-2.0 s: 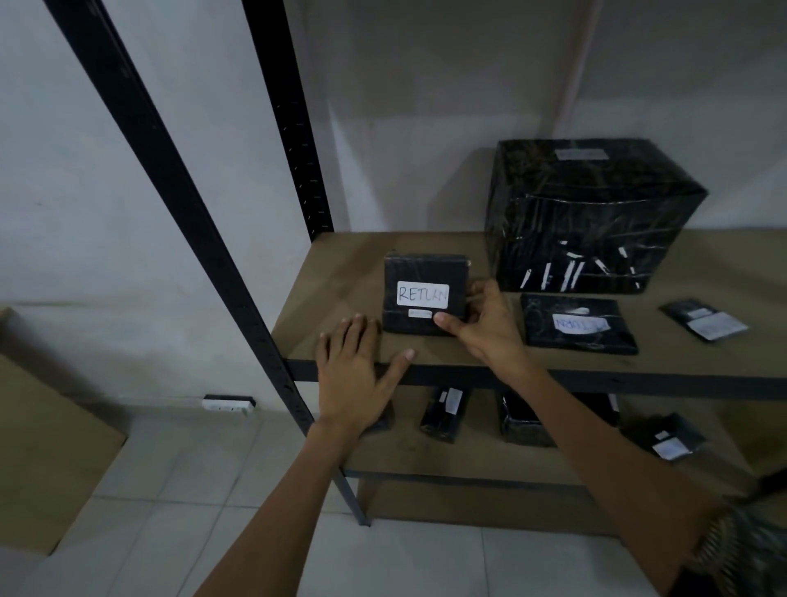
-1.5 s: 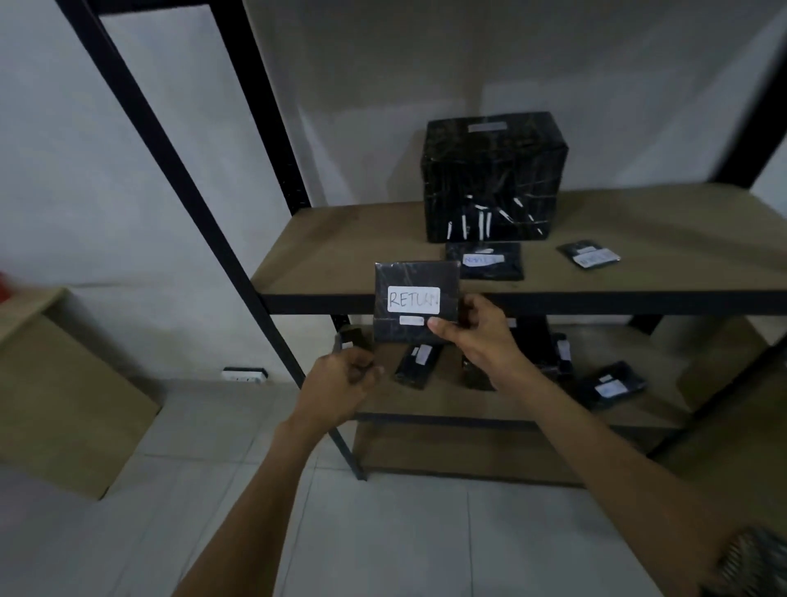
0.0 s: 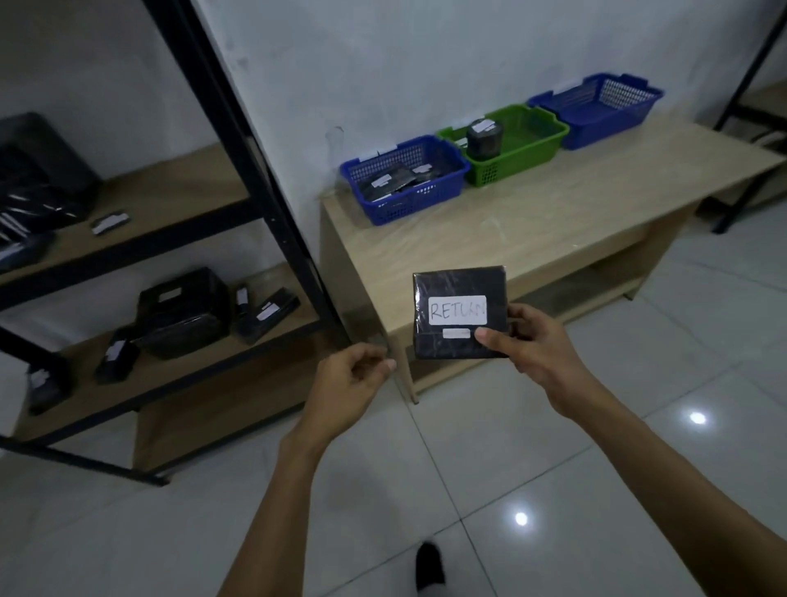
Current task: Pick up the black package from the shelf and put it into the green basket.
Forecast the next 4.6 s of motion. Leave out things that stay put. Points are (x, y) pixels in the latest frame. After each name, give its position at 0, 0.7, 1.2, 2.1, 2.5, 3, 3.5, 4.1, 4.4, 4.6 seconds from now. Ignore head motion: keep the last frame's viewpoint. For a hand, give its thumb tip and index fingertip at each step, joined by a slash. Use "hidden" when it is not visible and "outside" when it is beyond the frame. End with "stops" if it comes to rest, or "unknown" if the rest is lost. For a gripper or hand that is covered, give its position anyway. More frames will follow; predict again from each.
square black box package: (460, 313) (546, 173) (564, 113) (500, 142) (495, 146) (502, 131) stops
left hand: (391, 363)/(390, 351) (502, 199)/(496, 198) (538, 147)/(529, 149) (534, 146)/(527, 154) (538, 142)/(526, 153) (536, 140)/(527, 147) (524, 128)/(518, 131) (498, 179)/(493, 181) (457, 232)/(451, 234) (391, 278)/(389, 279)
right hand: (477, 331)/(487, 308) (560, 173)/(563, 170) (578, 108)/(577, 110) (511, 130)/(510, 135) (505, 133)/(509, 137) (513, 125)/(516, 125) (541, 118)/(544, 113) (538, 161)/(541, 156) (502, 213)/(508, 209) (444, 243)/(448, 241)

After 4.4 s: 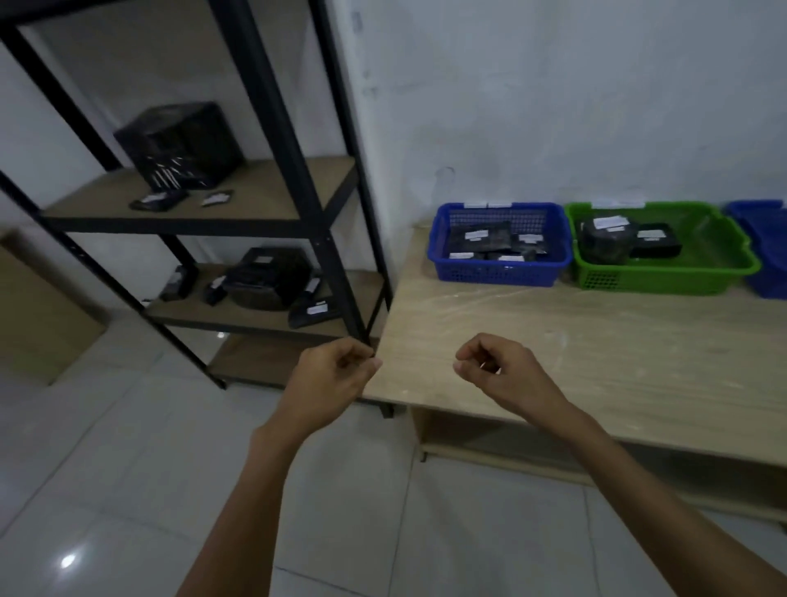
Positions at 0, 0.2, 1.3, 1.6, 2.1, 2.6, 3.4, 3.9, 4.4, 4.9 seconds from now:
flat black rectangular package: (159, 199) (159, 199) (159, 199) (159, 199) (157, 204) (169, 210) (166, 216) (162, 196) (166, 183) (166, 186)
left hand: (379, 360)/(375, 359) (270, 376)/(268, 375) (112, 233)/(113, 231) (119, 210)/(121, 194) (133, 212)/(137, 199) (131, 211)/(143, 201) (131, 226)/(145, 199) (125, 201)/(146, 201) (139, 216)/(145, 203) (137, 216)/(144, 205)
right hand: (453, 365)/(459, 365) (357, 366)/(359, 366) (148, 225)/(150, 223) (146, 200)/(156, 198) (151, 202)/(168, 189) (149, 205)/(176, 192) (145, 203)/(185, 195) (161, 182)/(167, 186) (166, 182)/(175, 179) (167, 190)/(173, 185)

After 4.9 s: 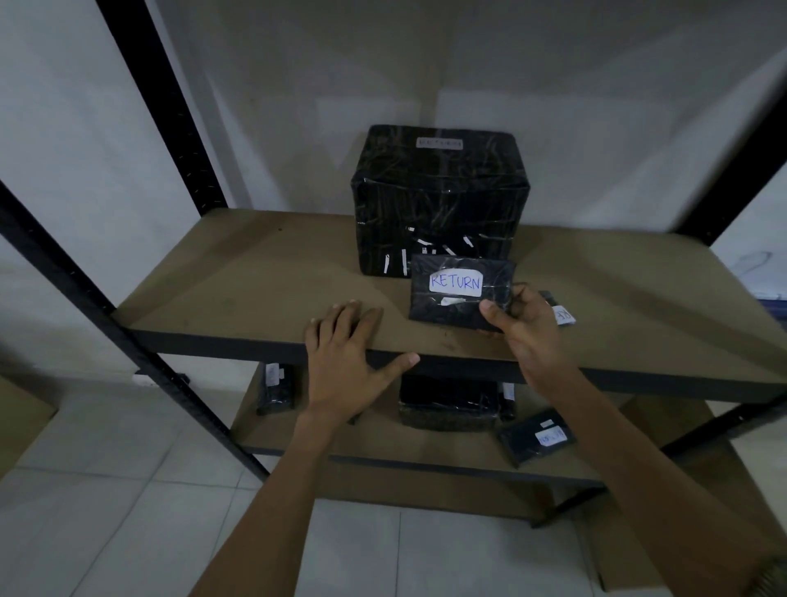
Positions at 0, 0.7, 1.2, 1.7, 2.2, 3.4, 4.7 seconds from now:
flat black rectangular package: (461, 292) (639, 536) outside outside outside outside outside
left hand: (412, 354)/(377, 314) outside/(515, 568) outside outside outside outside outside
right hand: (480, 305)/(489, 293) (701, 577)/(690, 546) outside unknown

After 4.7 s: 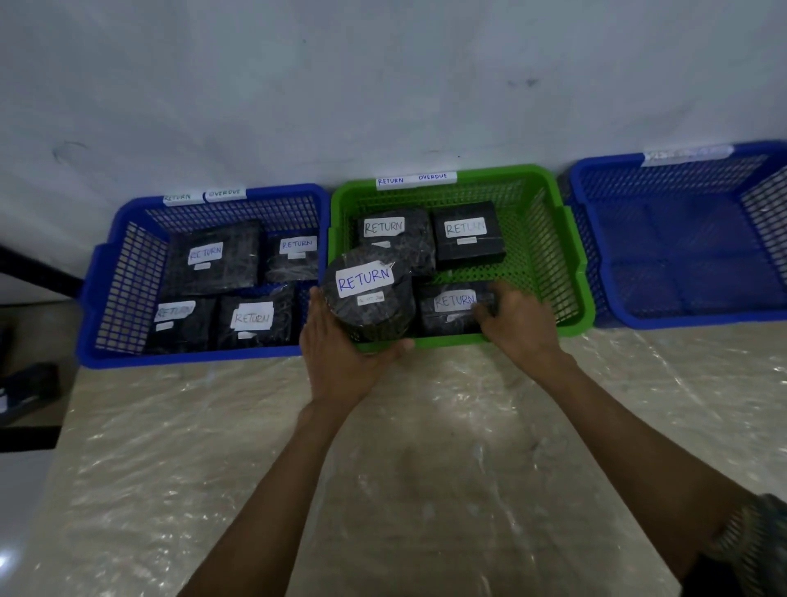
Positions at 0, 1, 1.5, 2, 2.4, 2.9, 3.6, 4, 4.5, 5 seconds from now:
flat black rectangular package: (457, 308) (445, 331) stops
left hand: (413, 335)/(334, 287) outside outside unknown
right hand: (480, 302)/(491, 292) outside outside unknown

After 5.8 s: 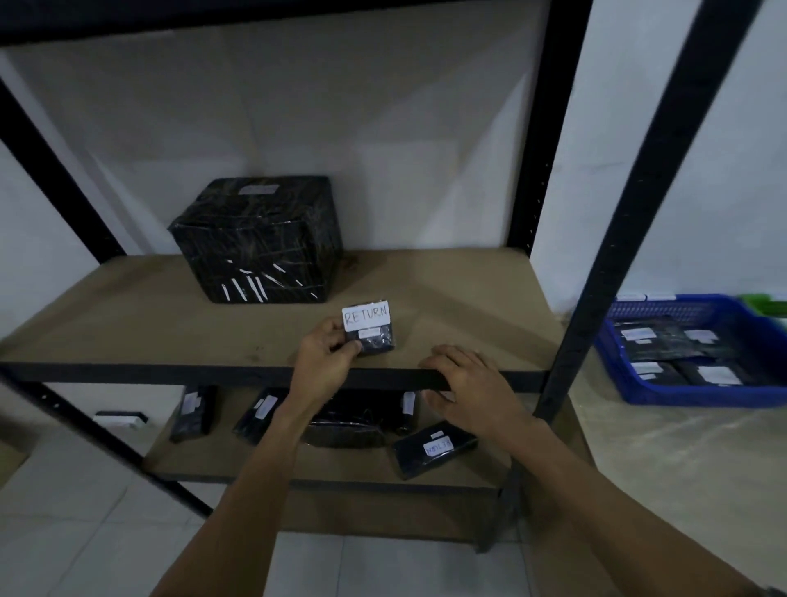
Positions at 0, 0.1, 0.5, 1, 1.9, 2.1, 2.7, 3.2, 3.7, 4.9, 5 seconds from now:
small black packet: (368, 327) (371, 343) (489, 459) outside outside outside outside outside outside stops
left hand: (358, 345)/(360, 324) (359, 364)/(364, 342) (471, 485)/(470, 454) outside outside outside outside outside outside outside outside
right hand: (424, 389)/(420, 359) (434, 404)/(431, 374) (582, 561)/(568, 524) outside outside outside outside outside outside stops

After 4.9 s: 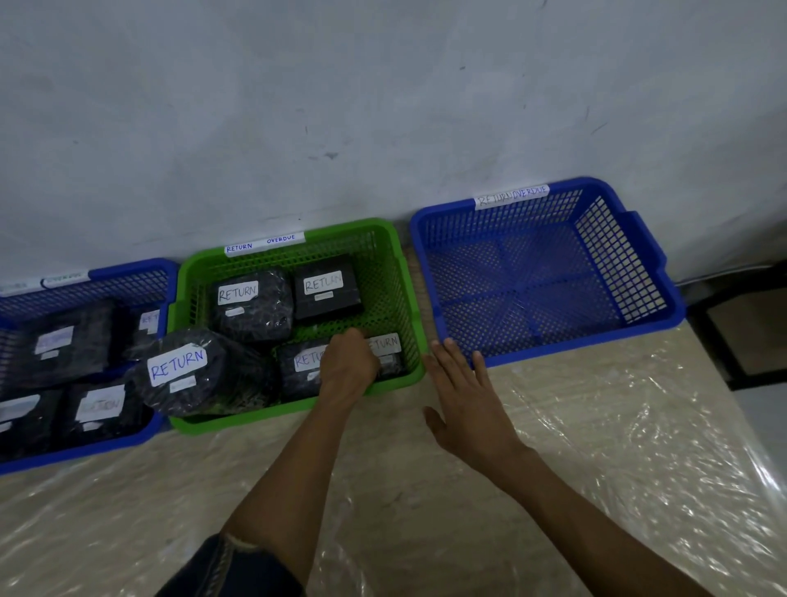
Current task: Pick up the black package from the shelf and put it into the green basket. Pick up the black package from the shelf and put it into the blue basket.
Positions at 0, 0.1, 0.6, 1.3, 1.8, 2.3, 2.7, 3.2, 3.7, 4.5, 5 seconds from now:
left hand: (370, 362)/(368, 345) (370, 360)/(366, 344) (381, 374)/(362, 352) outside unknown
right hand: (430, 419)/(433, 358) (430, 421)/(434, 359) (436, 439)/(436, 381) outside unknown

